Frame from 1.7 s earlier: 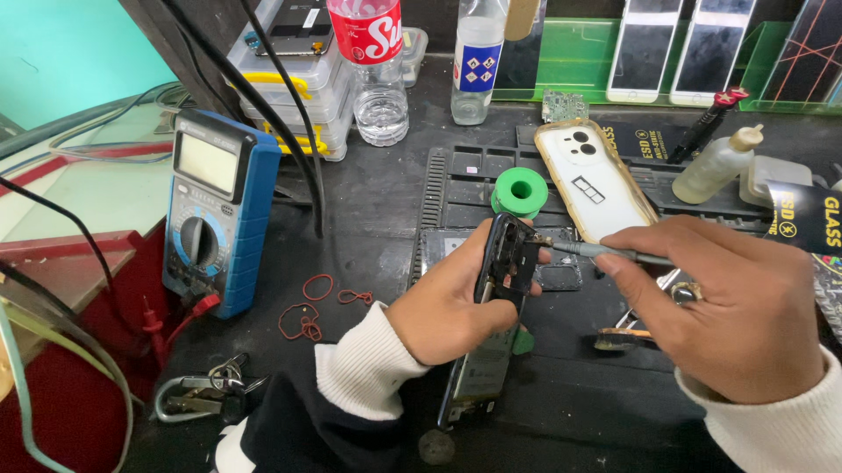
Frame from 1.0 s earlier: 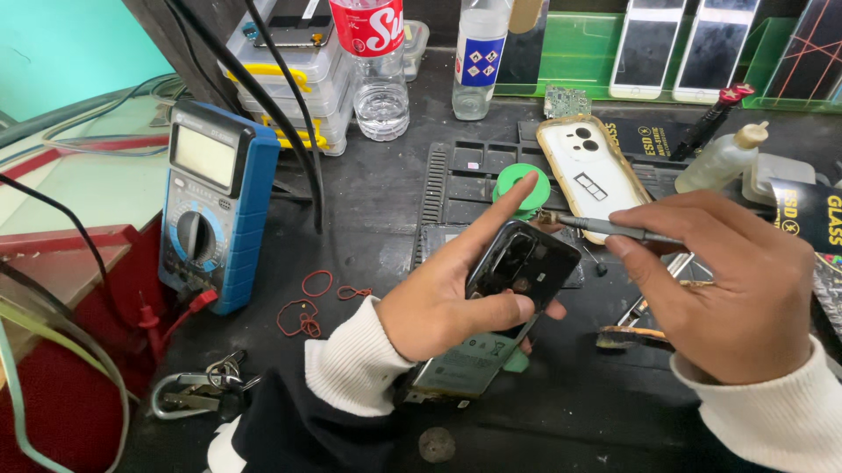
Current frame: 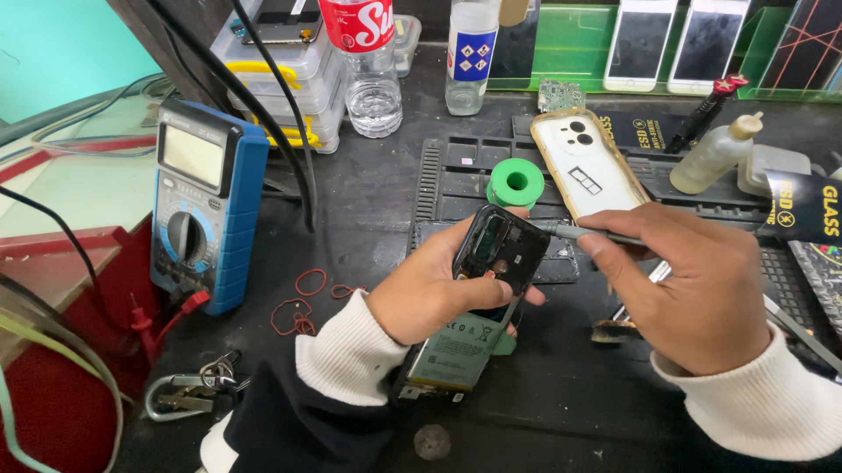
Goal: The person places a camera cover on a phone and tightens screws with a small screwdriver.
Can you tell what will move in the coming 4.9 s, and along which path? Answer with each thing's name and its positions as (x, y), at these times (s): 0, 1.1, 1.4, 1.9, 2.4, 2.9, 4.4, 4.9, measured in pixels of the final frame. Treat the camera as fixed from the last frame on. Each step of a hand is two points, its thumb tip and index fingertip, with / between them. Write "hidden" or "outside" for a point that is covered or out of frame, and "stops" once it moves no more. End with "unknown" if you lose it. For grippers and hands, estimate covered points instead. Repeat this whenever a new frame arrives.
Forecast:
black smartphone with exposed battery: (474, 305) (475, 306) (470, 307) (466, 304) (464, 302) (463, 287) (414, 233) (468, 281)
small gray screwdriver: (608, 236) (611, 235) (608, 234) (627, 213) (628, 209) (623, 213) (591, 242) (651, 203)
left hand: (512, 292)/(533, 223) (492, 302)/(538, 195) (499, 297)/(536, 212) (495, 284)/(513, 197) (501, 277)/(518, 207) (490, 256)/(512, 182) (397, 212)/(456, 177) (465, 269)/(514, 163)
right hand: (591, 237)/(592, 221) (604, 234)/(608, 221) (602, 235)/(606, 220) (633, 211)/(639, 199) (636, 209)/(644, 193) (628, 219)/(634, 202) (592, 251)/(590, 237) (666, 215)/(688, 199)

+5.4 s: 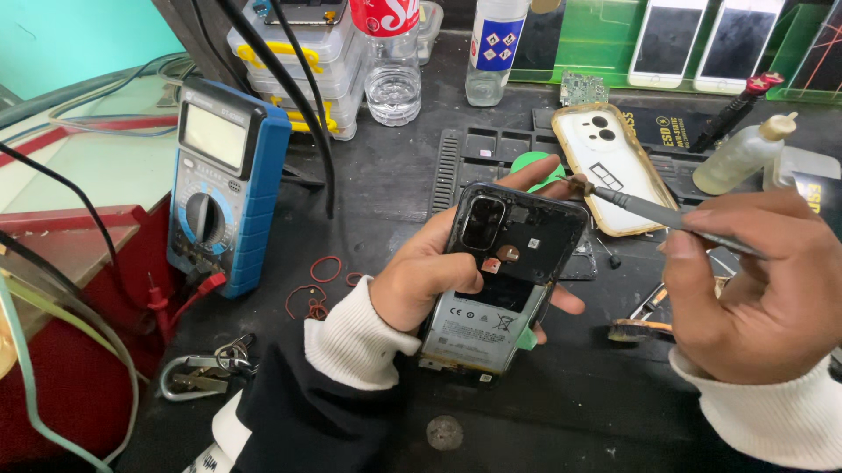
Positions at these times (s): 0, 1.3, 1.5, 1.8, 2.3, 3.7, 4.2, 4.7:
black smartphone with exposed battery: (500, 282) (491, 280) (489, 280) (488, 282) (493, 274) (519, 292) (528, 288) (533, 306)
small gray screwdriver: (662, 215) (658, 224) (659, 222) (658, 224) (688, 206) (651, 264) (652, 263) (656, 205)
left hand: (488, 285)/(554, 162) (475, 285)/(558, 173) (467, 288)/(560, 176) (469, 287)/(557, 175) (490, 277)/(525, 146) (526, 254)/(535, 214) (538, 254)/(575, 222) (532, 311)/(567, 252)
right hand: (680, 233)/(705, 216) (678, 239)/(706, 223) (680, 233)/(703, 220) (677, 234)/(698, 223) (705, 221)/(724, 206) (697, 285)/(717, 267) (698, 285)/(719, 267) (689, 232)/(694, 193)

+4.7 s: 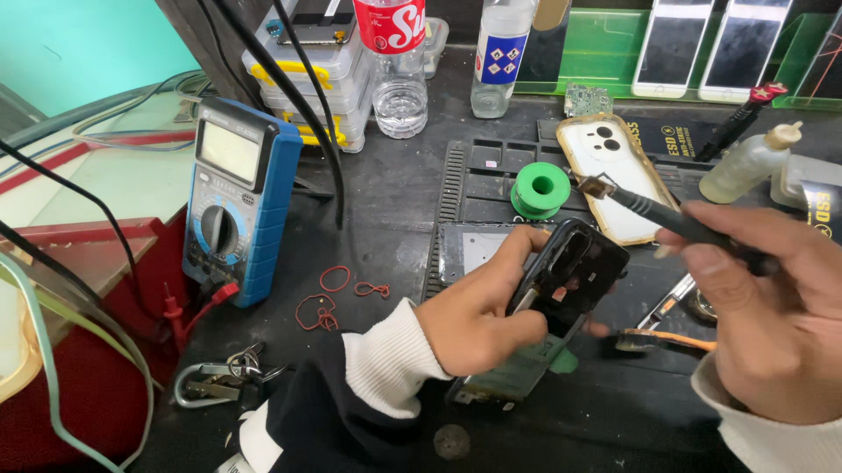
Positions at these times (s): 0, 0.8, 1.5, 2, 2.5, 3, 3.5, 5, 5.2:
black smartphone with exposed battery: (542, 318) (550, 363) (547, 365) (546, 359) (544, 318) (552, 317) (548, 314) (524, 308) (522, 308)
small gray screwdriver: (664, 217) (638, 287) (604, 270) (598, 260) (689, 248) (676, 272) (687, 278) (640, 293) (635, 290)
left hand: (542, 323)/(576, 264) (562, 365)/(580, 316) (560, 368)/(590, 313) (557, 346)/(562, 312) (564, 294)/(556, 276) (549, 288)/(552, 281) (543, 286)/(546, 278) (543, 321)/(551, 241) (543, 327)/(550, 234)
right hand: (698, 244)/(702, 205) (602, 318)/(600, 278) (583, 332)/(579, 288) (570, 316)/(571, 277) (729, 258)/(704, 219) (731, 285)/(708, 243) (744, 301)/(723, 255) (674, 320)/(665, 281) (667, 328)/(639, 284)

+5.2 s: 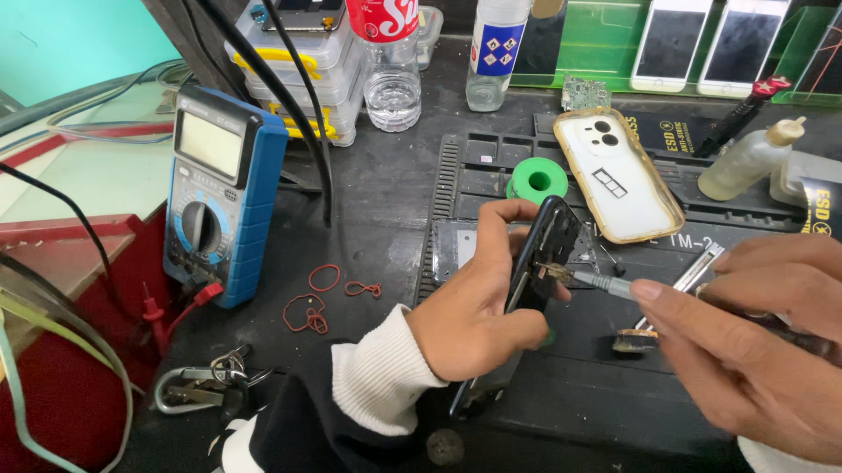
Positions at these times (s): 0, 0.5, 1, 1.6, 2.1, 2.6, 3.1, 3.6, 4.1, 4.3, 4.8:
left hand: (539, 328)/(546, 232) (540, 334)/(546, 219) (541, 334)/(547, 216) (540, 332)/(549, 209) stops
right hand: (666, 329)/(639, 284) (659, 307)/(667, 261) (656, 314)/(651, 254) (652, 300)/(647, 261) (647, 299)/(649, 261) (644, 285)/(646, 264) (644, 286)/(645, 253) (640, 290)/(638, 264) (638, 290)/(639, 271) (636, 287)/(638, 271) (642, 293)/(638, 264)

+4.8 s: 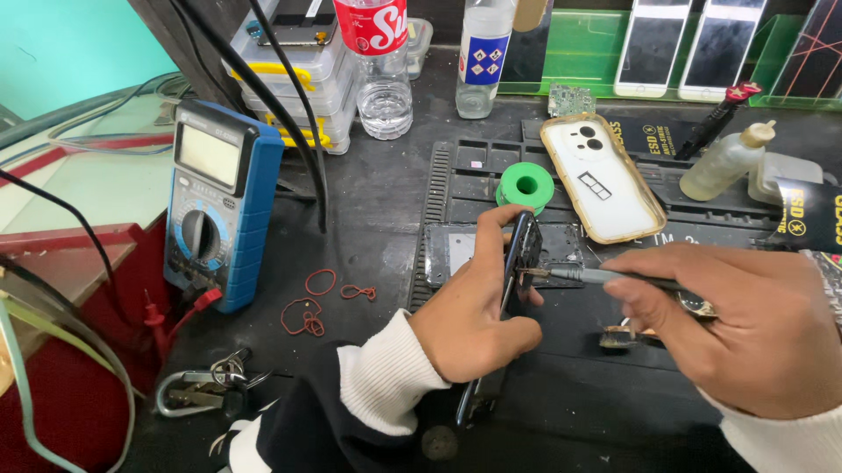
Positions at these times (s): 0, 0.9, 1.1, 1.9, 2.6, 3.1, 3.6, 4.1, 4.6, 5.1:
small gray screwdriver: (614, 277) (612, 275) (609, 274) (638, 260) (629, 261) (627, 263) (627, 263) (634, 261) stops
left hand: (533, 324)/(532, 211) (531, 322)/(530, 209) (531, 321)/(530, 212) (538, 276)/(546, 221) (531, 271)/(545, 225) (529, 272)/(542, 225) (532, 272)/(543, 227) (529, 313)/(553, 228) (527, 276)/(559, 232) (529, 251)/(560, 237)
right hand: (620, 290)/(616, 262) (617, 285)/(613, 261) (613, 281)/(615, 263) (655, 269)/(656, 239) (640, 275)/(642, 249) (637, 277)/(638, 254) (636, 275)/(642, 247) (649, 261)/(654, 236) (656, 261)/(651, 237) (648, 264)/(646, 240)

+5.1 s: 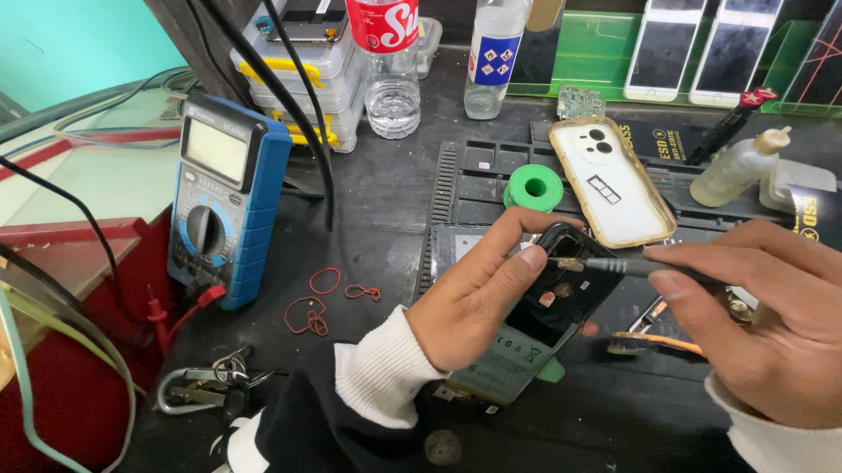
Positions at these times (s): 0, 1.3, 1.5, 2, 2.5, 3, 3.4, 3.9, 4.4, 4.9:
black smartphone with exposed battery: (529, 319) (527, 313) (527, 317) (529, 320) (534, 330) (525, 326) (523, 335) stops
small gray screwdriver: (647, 268) (617, 306) (618, 312) (627, 308) (620, 315) (617, 311) (618, 316) (616, 317) (635, 316) (626, 315)
left hand: (542, 252)/(573, 239) (524, 235)/(563, 214) (526, 238)/(564, 215) (526, 234)/(564, 219) (528, 244)/(575, 231) (528, 242)/(567, 231) (530, 244)/(564, 230) (534, 252)/(568, 232) (543, 254)/(577, 240) (539, 259)/(576, 239)
right hand: (663, 269)/(661, 244) (636, 341)/(609, 272) (624, 342)/(607, 286) (647, 345)/(616, 271) (649, 348)/(613, 275) (640, 352)/(611, 291) (640, 350)/(606, 275) (636, 353)/(601, 275) (662, 346)/(622, 283) (641, 335)/(609, 275)

